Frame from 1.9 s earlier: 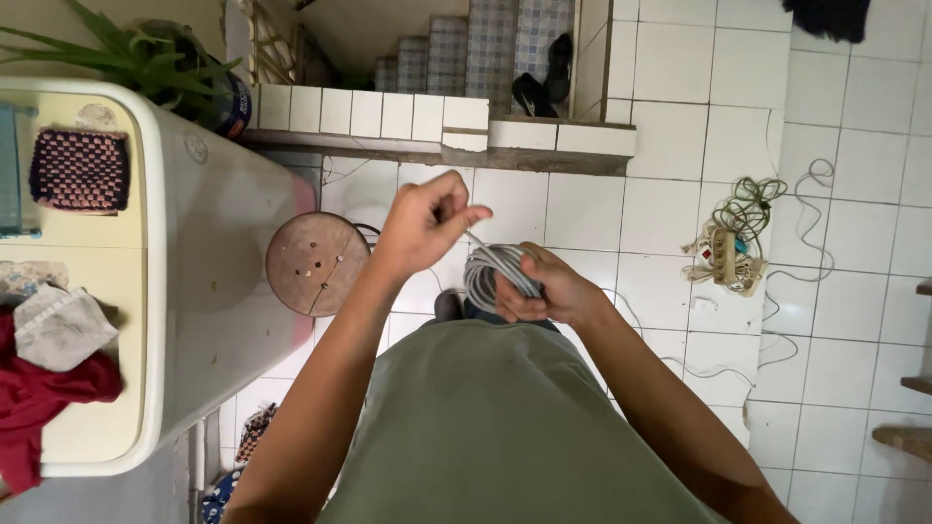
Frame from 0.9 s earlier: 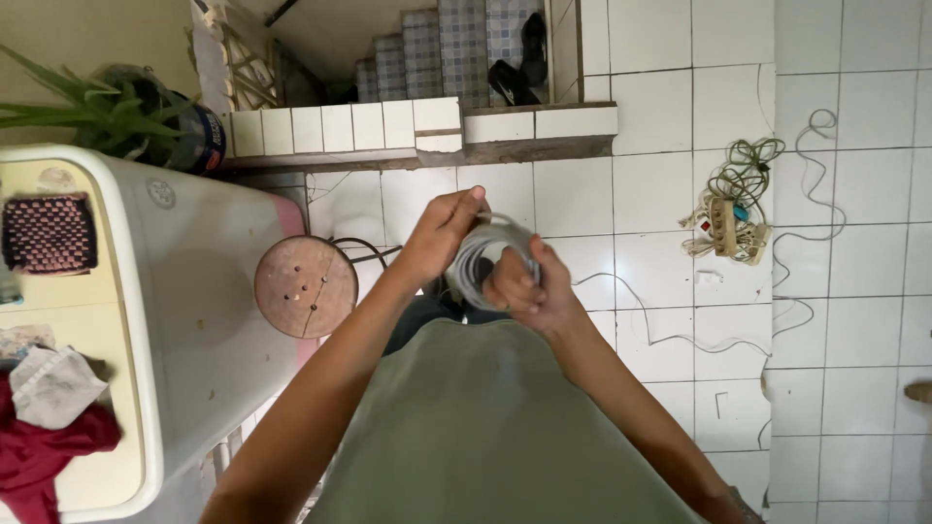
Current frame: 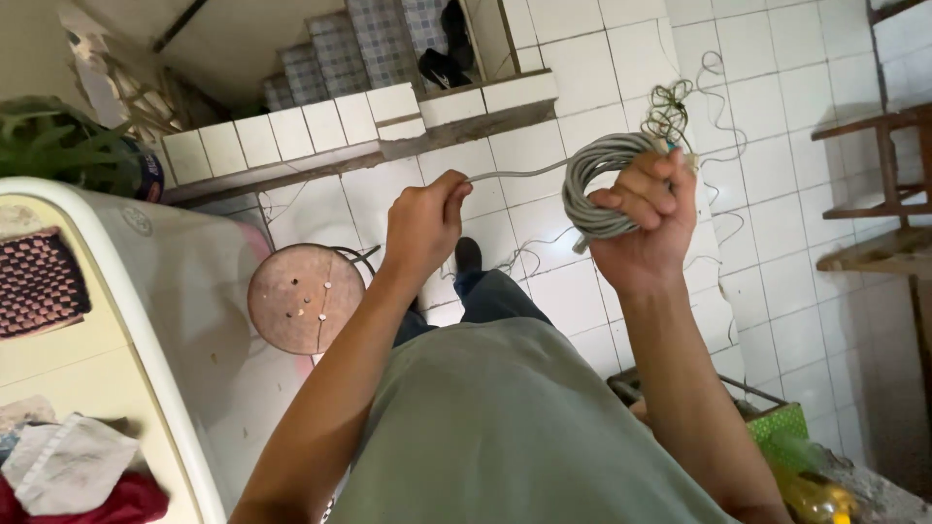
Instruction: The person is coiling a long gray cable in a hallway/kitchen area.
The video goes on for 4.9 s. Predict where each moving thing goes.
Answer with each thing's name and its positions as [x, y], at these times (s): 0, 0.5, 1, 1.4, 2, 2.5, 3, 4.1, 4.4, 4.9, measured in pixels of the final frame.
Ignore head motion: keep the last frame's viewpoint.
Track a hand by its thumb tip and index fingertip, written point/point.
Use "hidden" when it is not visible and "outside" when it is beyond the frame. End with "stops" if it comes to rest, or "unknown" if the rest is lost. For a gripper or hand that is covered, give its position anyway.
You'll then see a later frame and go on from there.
long gray cable coil: [615, 185] [580, 267] [613, 325] [578, 321] [631, 381] [703, 286] [616, 259] [768, 136] [795, 146] [801, 102]
left hand: [465, 185]/[466, 186] [495, 294]/[493, 292] [523, 330]/[519, 331] [553, 362]/[546, 360] [620, 341]/[600, 343] [651, 322]/[651, 320] [586, 270]/[585, 263] [646, 214]/[628, 238] [676, 184]/[654, 198] [745, 179]/[717, 200]
right hand: [686, 149]/[672, 180] [538, 272]/[530, 274] [668, 312]/[650, 293] [556, 317]/[557, 349] [673, 398]/[653, 409] [670, 290]/[663, 275] [588, 279]/[599, 288] [846, 110]/[812, 142] [878, 105]/[889, 121] [808, 91]/[789, 94]

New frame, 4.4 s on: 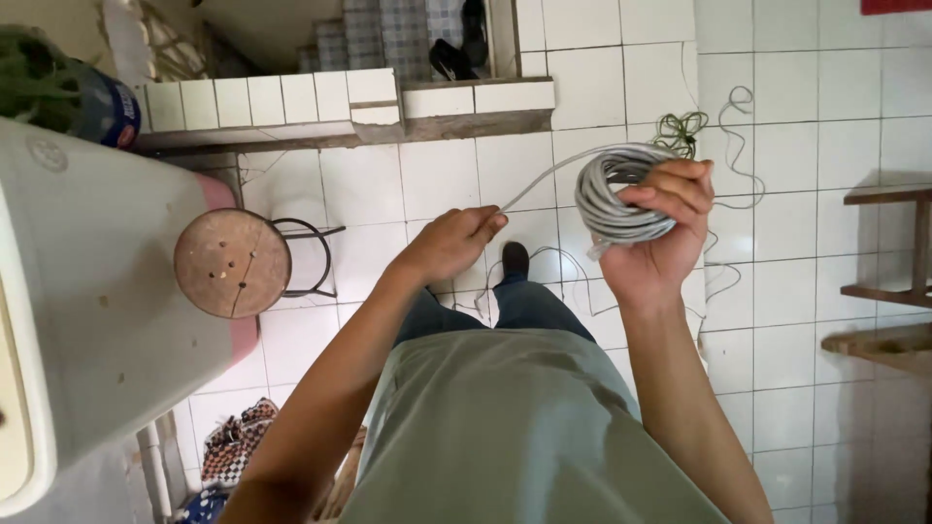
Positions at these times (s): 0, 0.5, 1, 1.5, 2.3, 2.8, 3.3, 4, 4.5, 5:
long gray cable coil: [628, 194] [659, 145] [528, 232] [481, 111] [539, 137] [521, 216] [605, 92] [463, 239] [437, 185] [425, 270]
left hand: [505, 212]/[500, 225] [594, 222]/[573, 240] [519, 241]/[500, 234] [435, 230]/[441, 236] [422, 206]/[430, 205] [349, 185]/[352, 187] [469, 230]/[471, 217] [422, 210]/[432, 206] [425, 259]/[432, 258] [406, 293]/[410, 299]
right hand: [713, 161]/[712, 182] [653, 133]/[636, 133] [514, 202]/[533, 244] [478, 102]/[462, 121] [547, 107]/[532, 123] [540, 195]/[549, 224] [597, 69]/[575, 67] [498, 191]/[497, 243] [405, 223]/[424, 223] [410, 253]/[434, 285]

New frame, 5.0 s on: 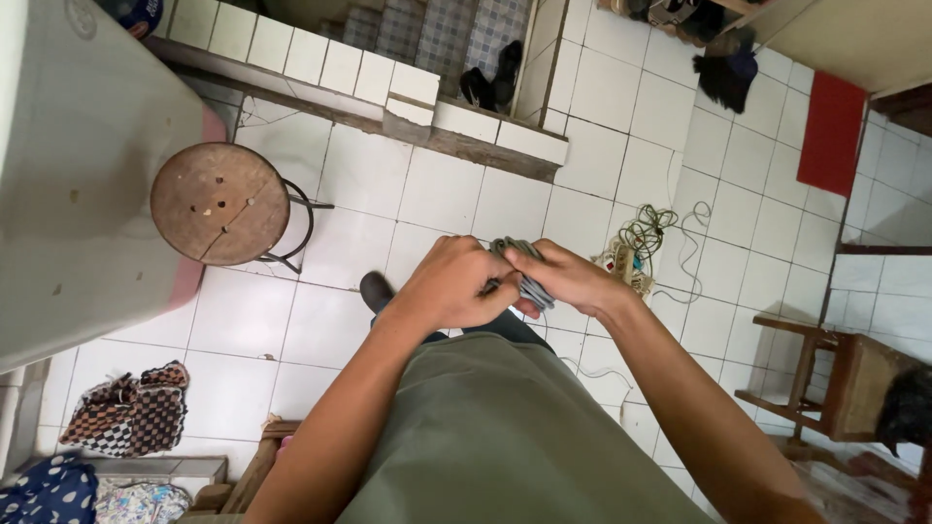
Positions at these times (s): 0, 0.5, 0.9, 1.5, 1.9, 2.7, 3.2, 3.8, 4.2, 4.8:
long gray cable coil: [521, 272] [525, 325] [608, 170] [685, 143] [645, 162] [662, 283] [495, 298] [518, 345] [503, 243] [505, 109]
left hand: [506, 288]/[501, 294] [522, 243]/[493, 264] [530, 202]/[516, 224] [618, 179]/[613, 186] [606, 173]/[592, 173] [554, 206]/[537, 203] [514, 295]/[523, 280] [522, 255]/[497, 251] [490, 231]/[504, 250] [474, 105]/[508, 124]
right hand: [506, 252]/[514, 288] [546, 353]/[545, 355] [676, 150]/[663, 142] [655, 121]/[665, 119] [615, 150]/[620, 191] [696, 278]/[670, 260] [533, 290]/[476, 307] [544, 398]/[506, 387] [516, 269]/[491, 267] [502, 91]/[466, 119]

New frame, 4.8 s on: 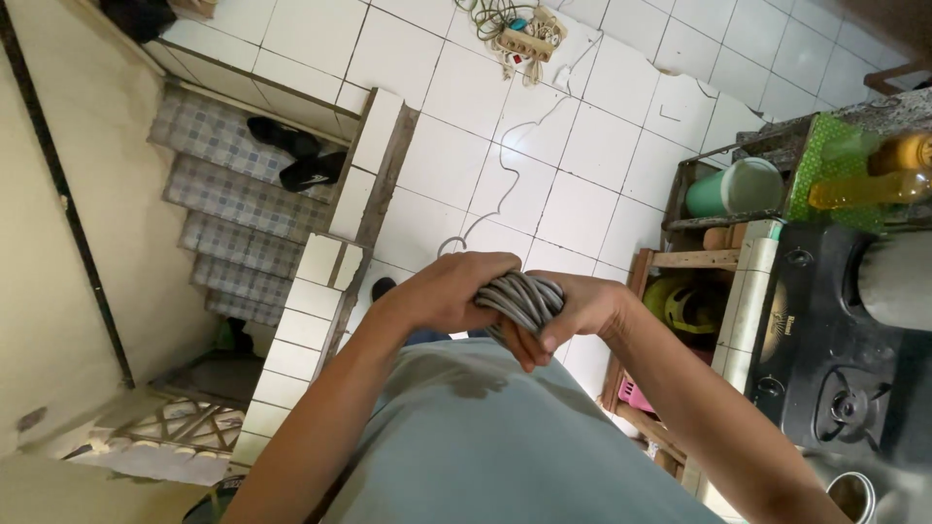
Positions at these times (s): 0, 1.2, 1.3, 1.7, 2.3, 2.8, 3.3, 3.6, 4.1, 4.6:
long gray cable coil: [518, 303] [579, 317] [575, 318] [565, 316] [608, 234] [525, 308] [632, 212] [513, 263] [524, 332] [702, 203]
left hand: [494, 317]/[511, 284] [571, 272]/[571, 275] [565, 261]/[564, 266] [547, 247]/[535, 261] [529, 308]/[521, 308] [508, 278]/[482, 279] [516, 280]/[504, 288] [487, 318]/[482, 319] [495, 295]/[481, 309] [582, 314]/[571, 318]
right hand: [553, 346]/[539, 351] [605, 270]/[563, 323] [616, 336]/[576, 362] [607, 335]/[588, 341] [558, 252]/[556, 250] [539, 365]/[520, 348] [575, 229]/[572, 226] [492, 294]/[497, 290] [552, 354]/[551, 357] [717, 196]/[699, 208]

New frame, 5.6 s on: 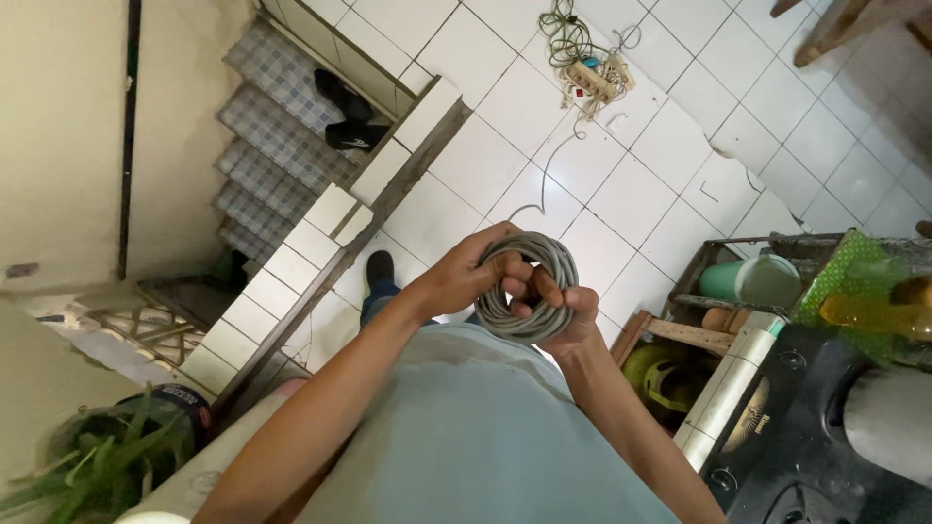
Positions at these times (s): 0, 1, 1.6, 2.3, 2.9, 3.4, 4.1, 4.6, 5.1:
long gray cable coil: [526, 285] [597, 205] [604, 199] [596, 185] [460, 262] [454, 271] [452, 262] [505, 209] [578, 194]
left hand: [523, 261]/[530, 256] [468, 271]/[477, 277] [454, 240]/[457, 244] [462, 258]/[458, 256] [455, 243]/[442, 221] [438, 212]/[459, 235] [440, 181]/[464, 218] [457, 258]/[445, 270] [450, 272]/[440, 279]
right hand: [570, 296]/[558, 303] [552, 203]/[552, 200] [674, 182]/[673, 203] [625, 171]/[610, 180] [472, 270]/[468, 277] [462, 300]/[450, 298] [481, 245]/[493, 278] [523, 213]/[522, 243] [641, 167]/[616, 193]

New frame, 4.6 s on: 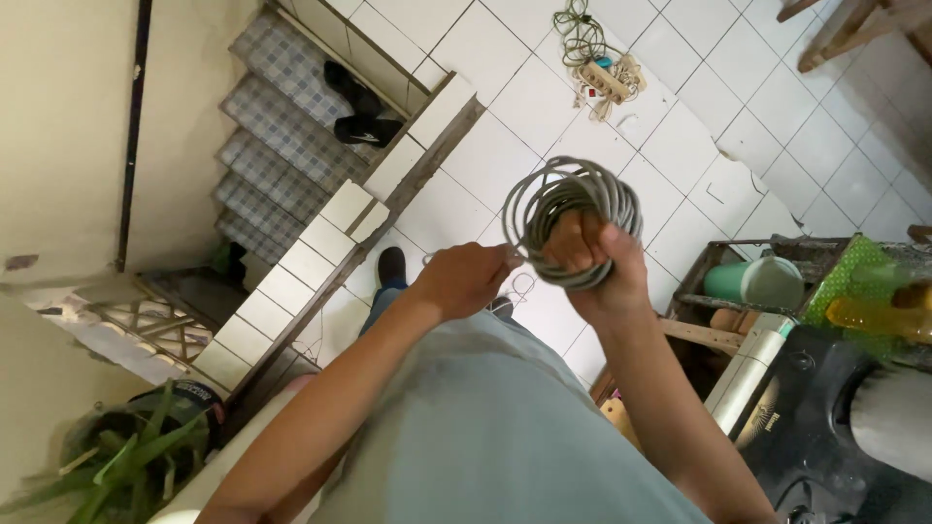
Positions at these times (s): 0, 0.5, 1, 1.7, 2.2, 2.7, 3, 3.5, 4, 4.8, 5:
long gray cable coil: [574, 221] [646, 208] [506, 256] [483, 252] [484, 261] [503, 245] [639, 197] [509, 236] [477, 264] [550, 241] [512, 308]
left hand: [512, 265]/[496, 276] [508, 280]/[493, 286] [506, 292]/[496, 285] [475, 225]/[492, 216] [477, 232]/[492, 230] [504, 203]/[525, 219] [512, 274]/[516, 287] [491, 285]/[477, 274] [480, 206]/[469, 210] [521, 279]/[519, 277] [530, 240]/[508, 231]
right hand: [615, 231]/[605, 258] [716, 185]/[688, 209] [506, 252]/[491, 268] [504, 272]/[505, 282] [509, 266]/[497, 280] [535, 206]/[526, 245] [698, 192]/[663, 222] [481, 247]/[488, 253] [481, 268]/[489, 291] [527, 262]/[527, 265] [549, 296]/[526, 330]

